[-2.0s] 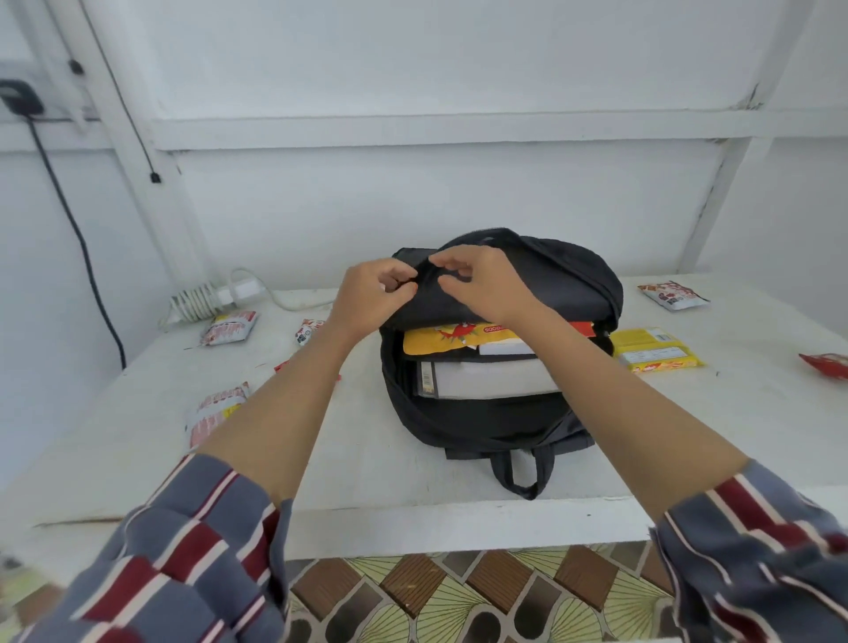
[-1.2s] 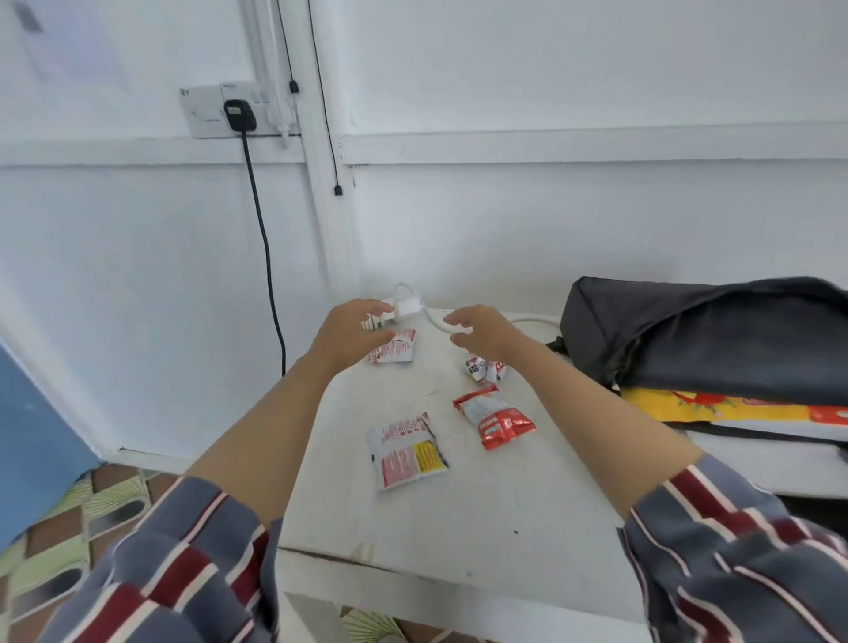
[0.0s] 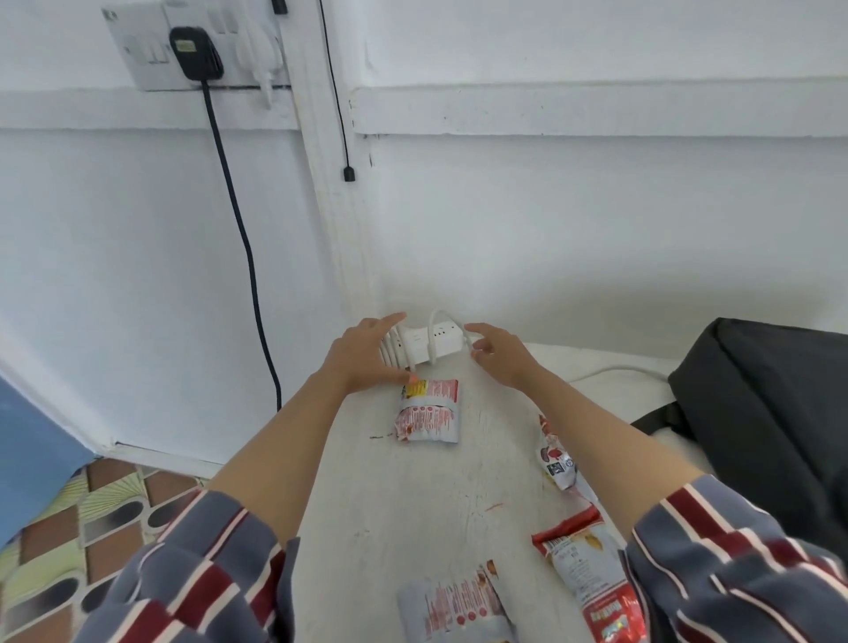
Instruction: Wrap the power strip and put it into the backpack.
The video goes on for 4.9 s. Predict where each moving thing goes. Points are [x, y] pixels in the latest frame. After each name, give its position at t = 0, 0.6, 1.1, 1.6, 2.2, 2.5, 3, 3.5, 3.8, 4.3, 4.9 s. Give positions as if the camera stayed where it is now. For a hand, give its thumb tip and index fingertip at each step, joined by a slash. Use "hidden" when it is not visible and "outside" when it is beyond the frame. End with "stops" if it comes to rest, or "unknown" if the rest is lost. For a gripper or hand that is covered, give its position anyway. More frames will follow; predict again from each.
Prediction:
white power strip with cord: [408, 347] [408, 348] [418, 312] [463, 279] [474, 290] [471, 293] [477, 297] [477, 300] [485, 295] [496, 301] [527, 318]
left hand: [414, 378]/[403, 310] [411, 377]/[402, 332] [422, 345]/[411, 298] [480, 315]/[461, 233] [491, 329]/[471, 241] [508, 345]/[462, 237] [504, 334]/[474, 247] [499, 329]/[471, 253] [511, 326]/[485, 246] [513, 334]/[490, 262] [550, 352]/[532, 279]
right hand: [477, 349]/[467, 325] [469, 352]/[461, 325] [491, 308]/[473, 278] [499, 308]/[489, 299] [502, 301]/[494, 331] [492, 317]/[494, 323] [502, 321]/[506, 345] [519, 340]/[506, 325] [531, 334]/[525, 342] [563, 332]/[540, 315] [565, 319]/[581, 304]

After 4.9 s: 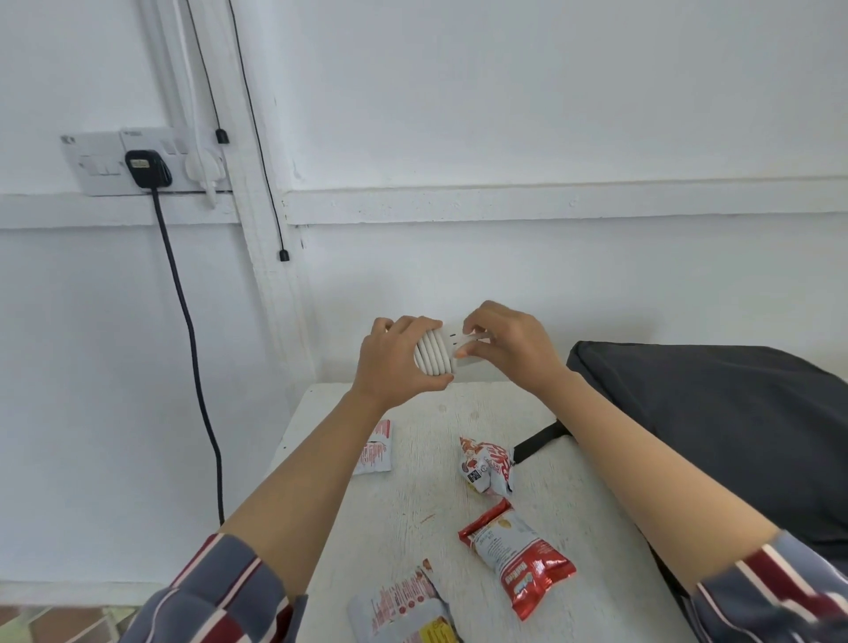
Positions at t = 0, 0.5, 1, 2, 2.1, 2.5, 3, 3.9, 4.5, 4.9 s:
white power strip with cord: [432, 351] [456, 342] [492, 296] [512, 282] [517, 272] [517, 266] [492, 281] [710, 281] [766, 314] [756, 303]
left hand: [453, 375]/[435, 324] [489, 366]/[462, 321] [525, 317]/[493, 278] [545, 294]/[530, 238] [555, 279]/[539, 234] [562, 271]/[540, 231] [535, 285]/[512, 248] [781, 296]/[743, 256] [776, 336]/[750, 287] [785, 331]/[754, 283]
right hand: [460, 349]/[469, 337] [475, 337]/[478, 321] [573, 317]/[568, 316] [545, 274]/[549, 261] [547, 269]/[545, 266] [552, 318]/[551, 327] [587, 236]/[583, 245] [836, 281]/[826, 285] [830, 337]/[831, 348] [809, 294]/[792, 300]

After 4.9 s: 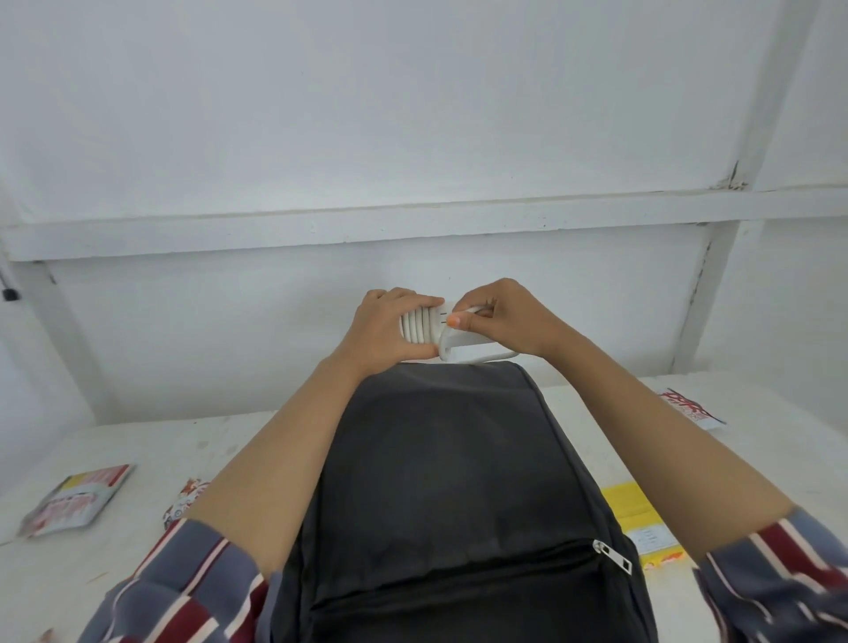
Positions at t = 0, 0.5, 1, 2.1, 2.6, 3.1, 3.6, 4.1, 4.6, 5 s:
white power strip with cord: [420, 325] [427, 324] [432, 327] [442, 331] [418, 290] [411, 282] [448, 293] [467, 322] [465, 319] [456, 315]
left hand: [448, 351]/[438, 304] [453, 354]/[445, 303] [461, 354]/[447, 296] [466, 357]/[469, 301] [439, 307]/[427, 260] [435, 297]/[417, 253] [472, 308]/[457, 258] [492, 342]/[488, 289] [496, 342]/[478, 288] [497, 339]/[467, 282]
right hand: [446, 316]/[446, 322] [468, 305]/[460, 308] [451, 286]/[452, 298] [463, 291]/[473, 305] [490, 314]/[480, 327] [530, 244]/[538, 249] [513, 321]/[511, 321] [492, 308]/[509, 294] [474, 301]/[498, 297] [458, 297]/[490, 301]

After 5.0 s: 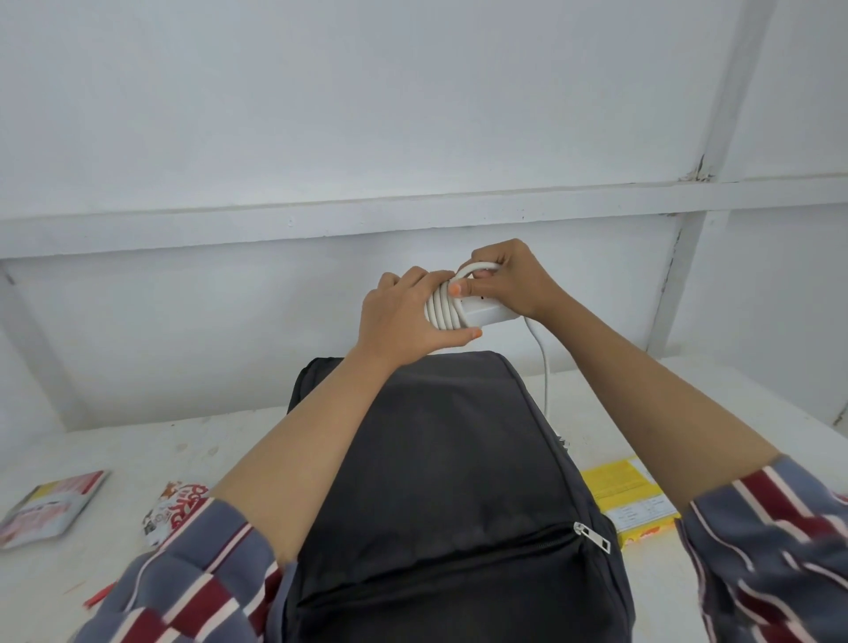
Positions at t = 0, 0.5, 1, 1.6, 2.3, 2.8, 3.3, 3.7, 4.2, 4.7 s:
white power strip with cord: [440, 306] [430, 324] [443, 331] [430, 334] [416, 288] [403, 264] [427, 274] [433, 288] [402, 293] [421, 298]
left hand: [480, 329]/[450, 274] [457, 353]/[439, 294] [474, 358]/[450, 285] [458, 366]/[453, 280] [447, 310]/[427, 254] [433, 277]/[403, 230] [459, 292]/[433, 241] [479, 305]/[450, 261] [441, 315]/[415, 261] [461, 325]/[441, 268]
right hand: [442, 288]/[473, 292] [462, 314]/[463, 307] [462, 306]/[473, 303] [517, 302]/[526, 296] [475, 327]/[461, 312] [476, 313]/[466, 316] [492, 298]/[483, 299] [456, 287]/[461, 280] [507, 317]/[504, 308] [473, 260]/[462, 236]

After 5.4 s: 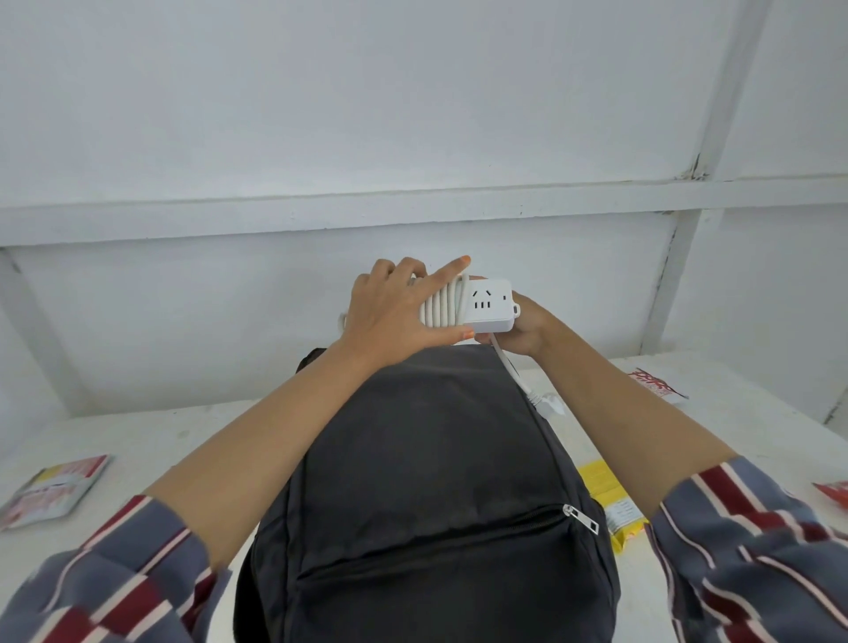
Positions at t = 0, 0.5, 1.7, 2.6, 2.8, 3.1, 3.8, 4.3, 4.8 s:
white power strip with cord: [433, 305] [441, 314] [410, 295] [433, 330] [435, 328] [427, 350] [423, 362] [424, 367] [424, 370]
left hand: [469, 325]/[458, 253] [477, 341]/[462, 263] [446, 307]/[417, 261] [469, 353]/[458, 297] [470, 350]/[462, 296] [457, 337]/[462, 313] [455, 316]/[462, 335] [460, 329]/[464, 324] [467, 334]/[476, 321]
right hand: [463, 288]/[455, 292] [470, 291]/[457, 293] [471, 353]/[486, 361] [453, 313]/[452, 299] [470, 296]/[468, 288] [478, 294]/[449, 303] [459, 360]/[448, 329] [470, 386]/[445, 333] [466, 383]/[448, 336]

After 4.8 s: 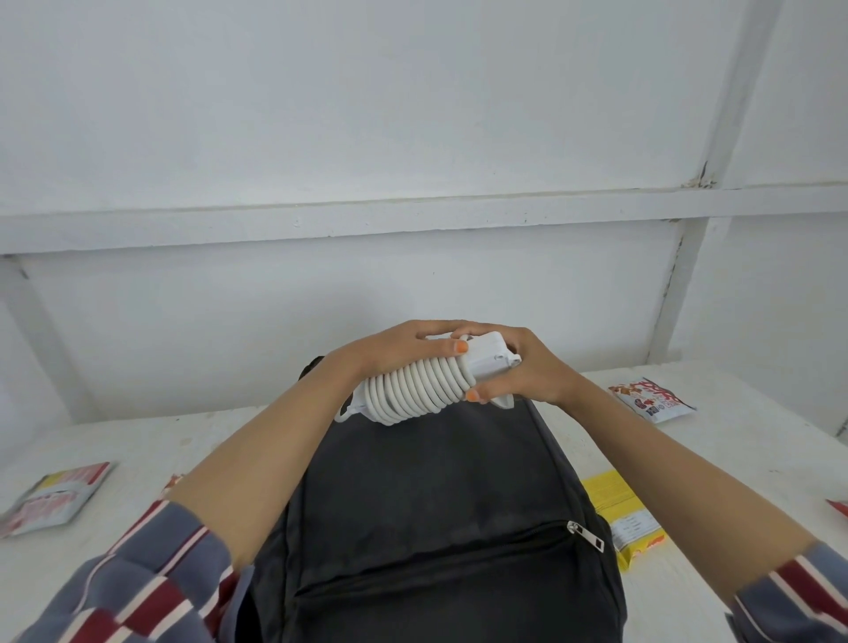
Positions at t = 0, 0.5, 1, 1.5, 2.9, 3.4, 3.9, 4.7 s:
white power strip with cord: [427, 381] [437, 357] [451, 350] [449, 363] [439, 387] [438, 394] [439, 411] [585, 584]
left hand: [470, 344]/[480, 331] [474, 377]/[465, 282] [451, 382]/[472, 298] [446, 395]/[474, 316] [433, 424]/[476, 328] [433, 431]/[471, 340] [433, 451]/[446, 363] outside/[439, 614]
right hand: [468, 395]/[451, 346] [470, 377]/[461, 333] [482, 350]/[468, 322] [478, 358]/[466, 353] [482, 412]/[468, 351] [477, 426]/[463, 362] [484, 434]/[475, 375] outside/[619, 512]

